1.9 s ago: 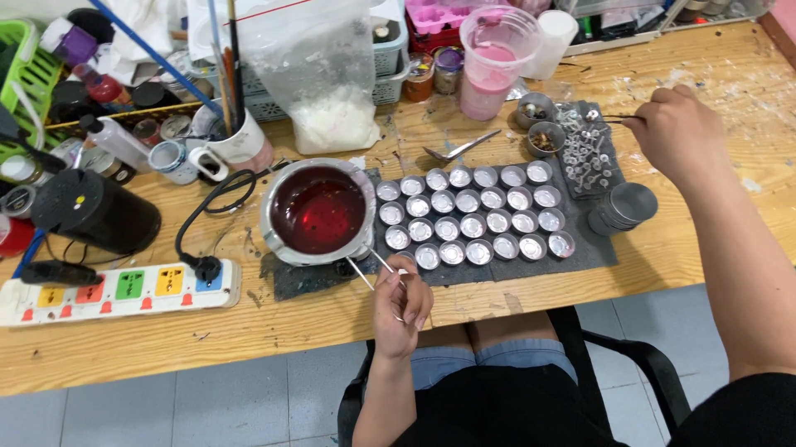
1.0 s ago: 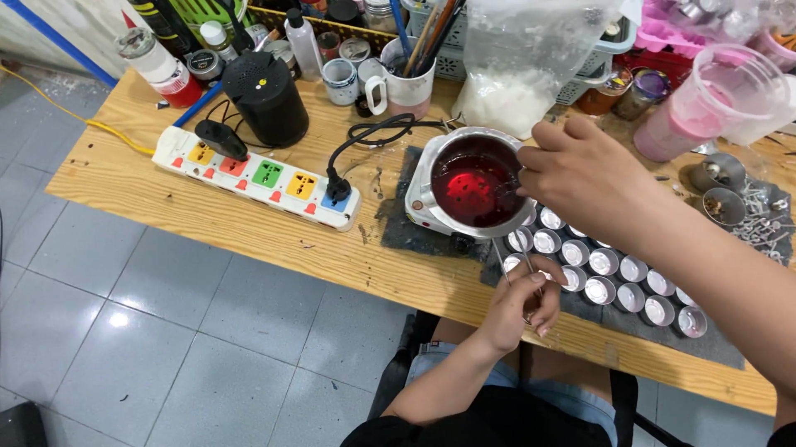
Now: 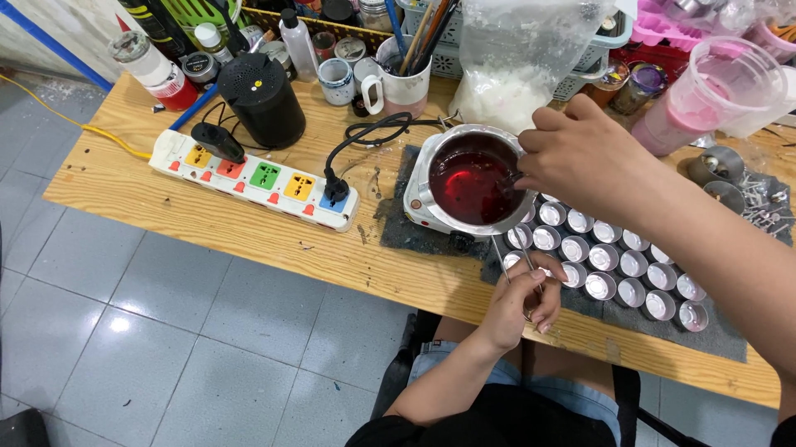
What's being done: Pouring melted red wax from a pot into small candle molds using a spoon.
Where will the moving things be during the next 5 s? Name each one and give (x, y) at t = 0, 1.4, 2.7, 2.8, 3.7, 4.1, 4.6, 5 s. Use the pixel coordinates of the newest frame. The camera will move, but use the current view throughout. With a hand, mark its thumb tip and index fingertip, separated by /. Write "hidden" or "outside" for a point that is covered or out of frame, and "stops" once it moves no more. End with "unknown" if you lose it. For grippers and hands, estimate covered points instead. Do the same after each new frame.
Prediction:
steel melting pot with wire handle: (478, 179) (479, 179) (492, 173) (480, 170) (527, 198) (600, 229) (633, 248) (633, 247)
long metal tweezers: (512, 181) (518, 168) outside outside (787, 311) outside (764, 302) (769, 316)
left hand: (537, 271)/(561, 281) (536, 272)/(559, 281) (484, 235)/(527, 243) (476, 239)/(509, 241) (538, 293)/(552, 310) (583, 319)/(592, 339) (598, 328)/(604, 349) (598, 325)/(605, 346)
right hand: (525, 191)/(540, 177) (530, 178)/(538, 167) outside outside (759, 293)/(770, 286) (785, 306)/(787, 293) (782, 307)/(772, 305) (762, 307)/(764, 310)

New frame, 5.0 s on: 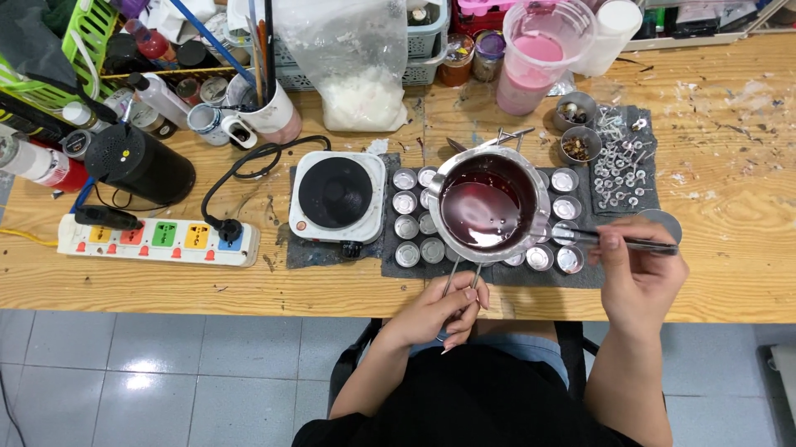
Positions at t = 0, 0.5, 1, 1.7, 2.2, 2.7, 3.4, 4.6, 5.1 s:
steel melting pot with wire handle: (489, 205) (500, 212) (502, 216) (504, 217) (501, 216) (503, 217) (500, 209) (433, 85) (430, 96)
long metal tweezers: (609, 240) (537, 246) (508, 225) (513, 222) (529, 216) (529, 220) (571, 211) (606, 263) (601, 249)
left hand: (473, 287)/(482, 306) (480, 296)/(487, 315) (484, 301)/(490, 319) (483, 301)/(491, 319) (481, 299)/(488, 317) (484, 300)/(490, 319) (482, 293)/(490, 310) (450, 161)/(467, 169) (446, 168)/(460, 175)
right hand: (602, 234)/(605, 236) (516, 236)/(527, 223) (489, 231)/(491, 213) (494, 227)/(493, 210) (514, 217)/(513, 205) (508, 226)/(506, 212) (580, 209)/(583, 200) (594, 263)/(606, 246) (495, 145)/(496, 142)

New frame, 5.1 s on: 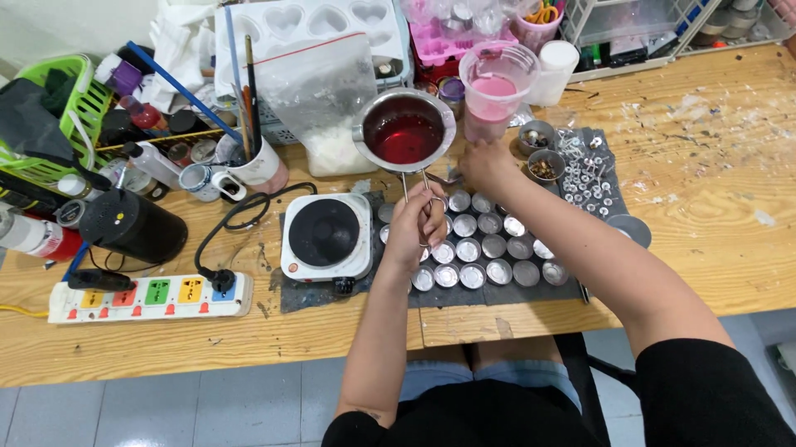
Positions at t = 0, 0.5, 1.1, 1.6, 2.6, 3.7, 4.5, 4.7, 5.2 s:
steel melting pot with wire handle: (404, 130) (397, 130) (422, 132) (445, 142) (452, 150) (438, 148) (433, 146) stops
metal spoon: (455, 176) (509, 163) (577, 102) (491, 125) (486, 163) (469, 164) (463, 165) stops
left hand: (426, 191)/(439, 196) (423, 191)/(435, 195) (433, 196)/(443, 205) (442, 208)/(447, 219) (459, 222)/(467, 234) (453, 221)/(461, 229) (447, 216)/(456, 224) stops
right hand: (469, 170)/(469, 167) (527, 155)/(524, 146) (629, 98)/(624, 117) (512, 141)/(508, 135) (501, 151)/(489, 166) (512, 151)/(493, 166) (500, 168)/(487, 178) (496, 175)/(486, 181) (488, 185)/(480, 188)

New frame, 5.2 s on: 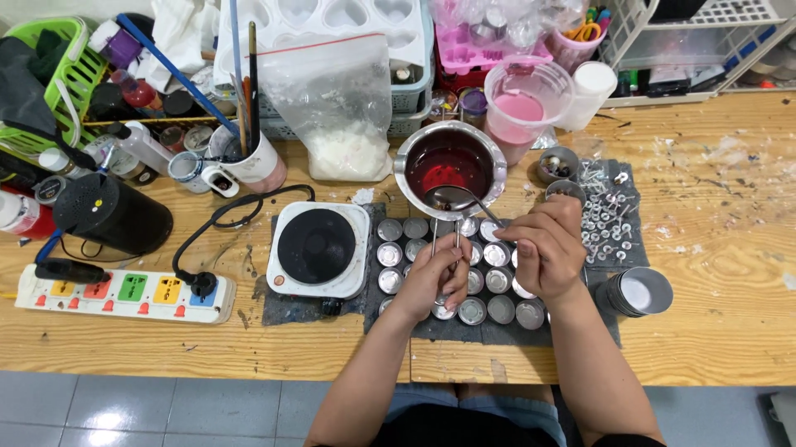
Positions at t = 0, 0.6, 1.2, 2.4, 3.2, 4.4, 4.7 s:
steel melting pot with wire handle: (450, 170) (451, 171) (451, 167) (464, 170) (465, 171) (473, 174) (471, 176)
metal spoon: (485, 210) (487, 216) (491, 220) (512, 197) (611, 215) (506, 210) (503, 202)
left hand: (458, 250)/(465, 261) (458, 249)/(465, 261) (458, 245)/(465, 256) (467, 251)/(473, 262) (470, 253)/(479, 263) (479, 257)/(486, 268) (477, 257)/(484, 268)
right hand: (515, 233)/(504, 232) (514, 238)/(503, 235) (514, 237)/(502, 236) (579, 180)/(545, 191) (617, 228)/(616, 214) (533, 196)/(511, 200) (553, 187)/(525, 195)

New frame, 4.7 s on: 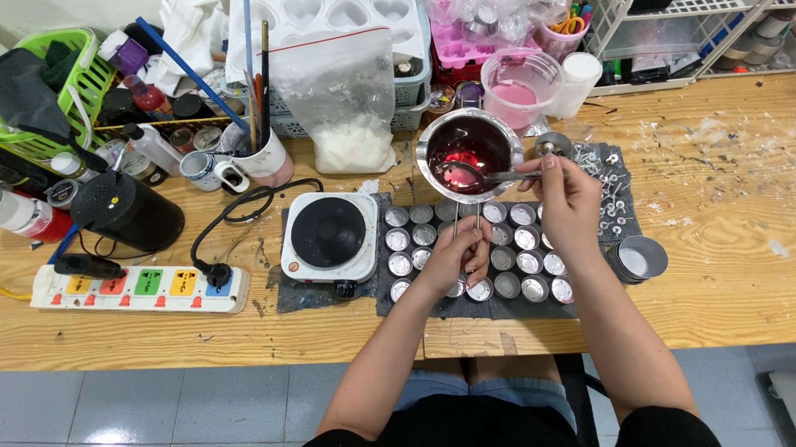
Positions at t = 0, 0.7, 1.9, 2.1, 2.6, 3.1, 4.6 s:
metal spoon: (500, 176) (510, 183) (503, 185) (503, 186) (496, 192) stops
right hand: (546, 158)/(520, 168) (557, 184)/(536, 189) (542, 194)/(526, 196) (541, 194)/(525, 194) (522, 214)/(512, 211) (514, 222)/(504, 214) (509, 230)/(503, 221)

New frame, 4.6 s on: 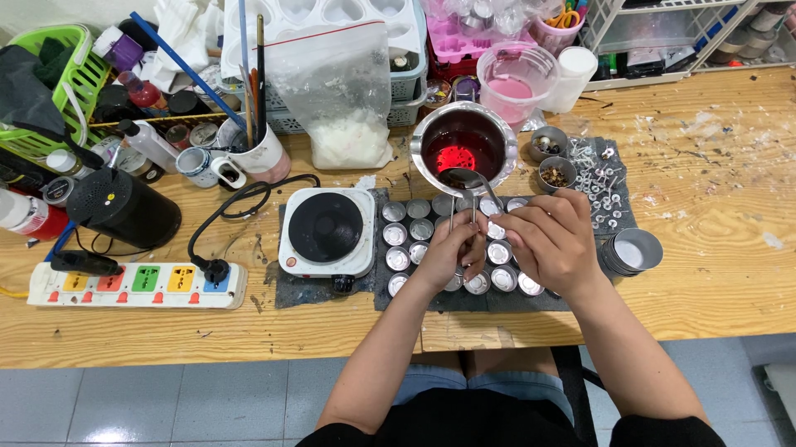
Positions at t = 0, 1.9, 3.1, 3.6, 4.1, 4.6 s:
metal spoon: (491, 194) (490, 194) (539, 162) (588, 172) (562, 154) (497, 163)
right hand: (505, 226)/(499, 216) (507, 227)/(499, 216) (611, 142)/(580, 154) (595, 192)/(594, 180) (596, 175)/(583, 165) (515, 158)/(500, 161)

